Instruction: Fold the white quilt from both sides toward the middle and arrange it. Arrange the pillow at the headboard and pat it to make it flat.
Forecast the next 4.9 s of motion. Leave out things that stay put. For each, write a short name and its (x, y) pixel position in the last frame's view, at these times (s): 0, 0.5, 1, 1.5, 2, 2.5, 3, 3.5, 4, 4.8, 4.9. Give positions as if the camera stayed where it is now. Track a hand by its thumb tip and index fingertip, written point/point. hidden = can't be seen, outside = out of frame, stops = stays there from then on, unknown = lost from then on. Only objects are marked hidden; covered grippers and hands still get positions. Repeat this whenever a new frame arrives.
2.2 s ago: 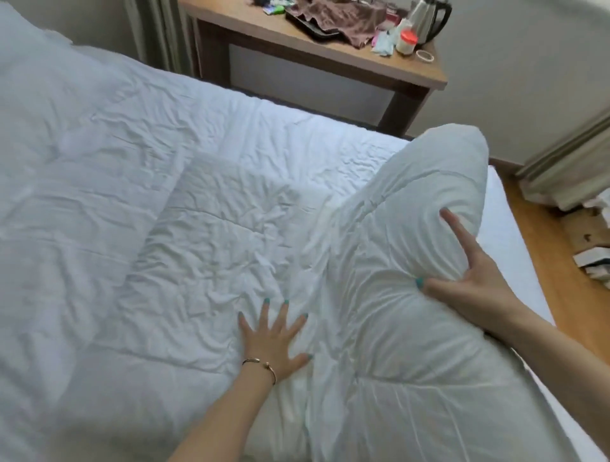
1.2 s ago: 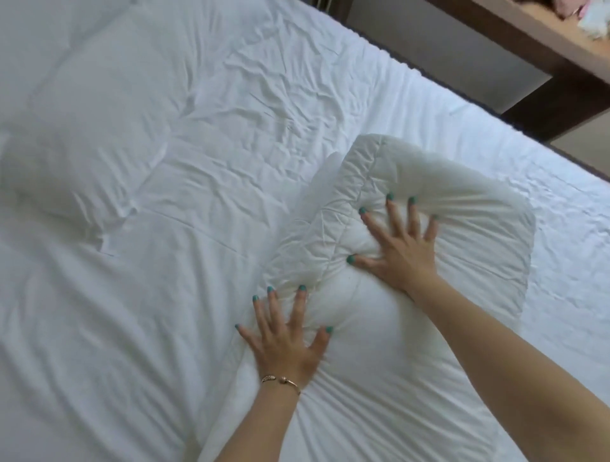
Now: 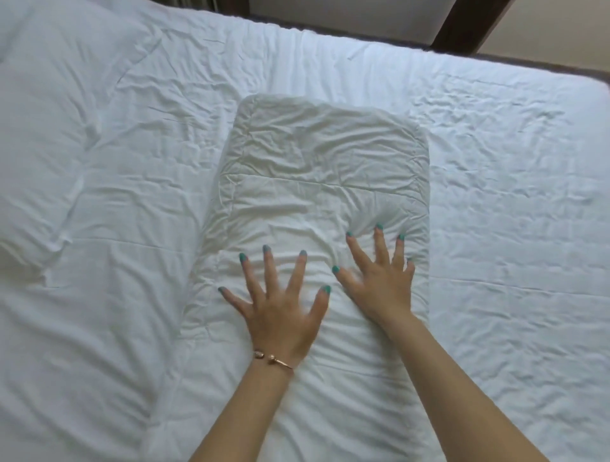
white quilt: (310, 295) (307, 266) (315, 236) (308, 281) (302, 273) (324, 262) (329, 253) (318, 239) (312, 238) (304, 306) (300, 345)
left hand: (316, 288)/(296, 256) (294, 291)/(272, 261) (304, 283)/(284, 255) (285, 368)/(260, 322) (266, 380)/(249, 335) (329, 157)/(302, 123) (315, 176)/(283, 143) (288, 204)/(245, 160) (282, 210)/(241, 171) (261, 276)/(213, 220) (253, 307)/(195, 246)
right hand: (337, 268)/(350, 233) (319, 292)/(340, 257) (325, 288)/(347, 254) (333, 378)/(362, 334) (308, 403)/(350, 354) (345, 152)/(374, 126) (348, 181)/(365, 155) (353, 239)/(413, 224) (352, 241)/(405, 229) (360, 288)/(417, 261) (357, 325)/(414, 288)

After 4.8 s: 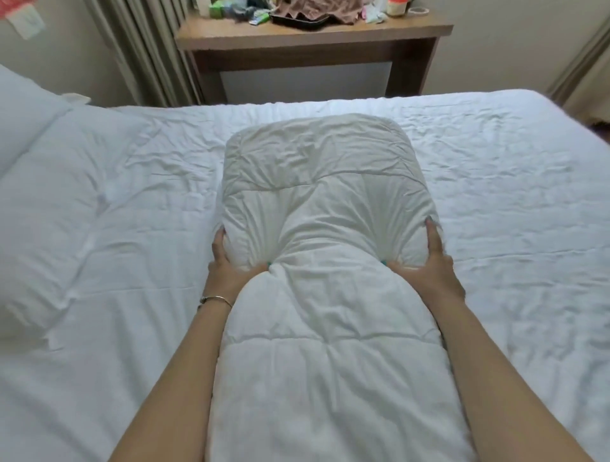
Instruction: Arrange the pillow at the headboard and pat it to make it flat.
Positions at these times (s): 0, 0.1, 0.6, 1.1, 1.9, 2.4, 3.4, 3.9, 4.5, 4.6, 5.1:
white quilt: (332, 291) (337, 310) outside hidden hidden hidden outside outside outside outside hidden
left hand: (279, 260)/(223, 225) (278, 280)/(210, 222) outside unknown
right hand: (383, 257)/(431, 216) (393, 279)/(437, 221) outside/(332, 375) unknown

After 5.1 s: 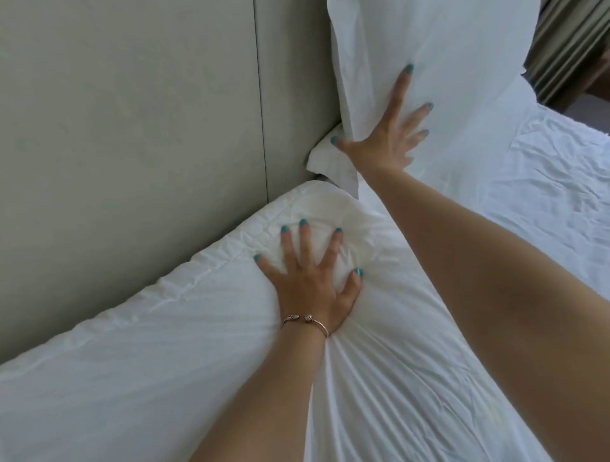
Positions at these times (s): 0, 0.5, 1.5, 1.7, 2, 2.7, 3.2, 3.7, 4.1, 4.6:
white pillow: (434, 67) (445, 20) hidden hidden outside (388, 432) hidden outside outside outside
right hand: (338, 139)/(410, 77) (429, 115)/(426, 45) unknown

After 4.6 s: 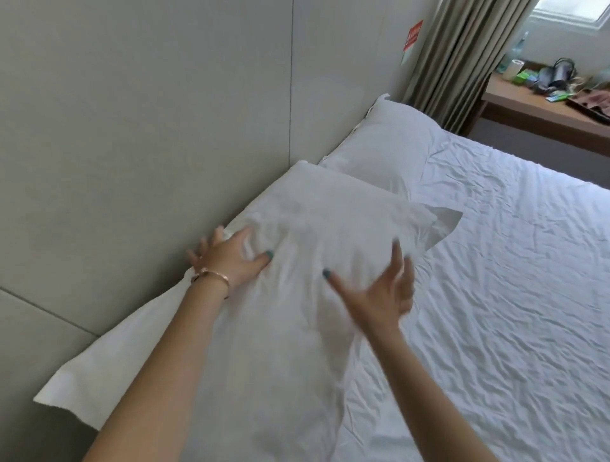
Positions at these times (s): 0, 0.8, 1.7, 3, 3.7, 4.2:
white pillow: (281, 319) (316, 258) (325, 240) stops
white pillow: (386, 148) (386, 148) (376, 158) (441, 119) (354, 300) (348, 285)
left hand: (274, 249)/(248, 222) (350, 167)/(345, 166) (358, 195)/(344, 165) (388, 69)/outside (263, 320)/(271, 321) (331, 271)/(316, 233)
right hand: (324, 273)/(390, 241) (364, 190)/(359, 186) (374, 178)/(381, 167) (531, 98)/outside (363, 292)/(371, 230) (421, 273)/(442, 254)

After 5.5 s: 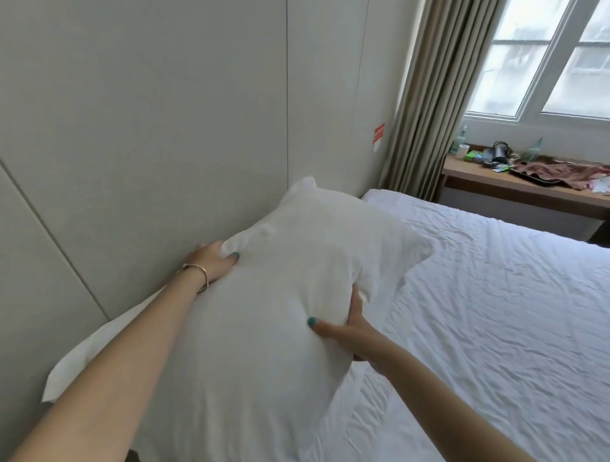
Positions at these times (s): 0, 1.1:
white pillow: (272, 314) (263, 305)
left hand: (243, 253)/(232, 250) (287, 273)/(270, 259)
right hand: (308, 319)/(348, 282) (292, 261)/(294, 244)

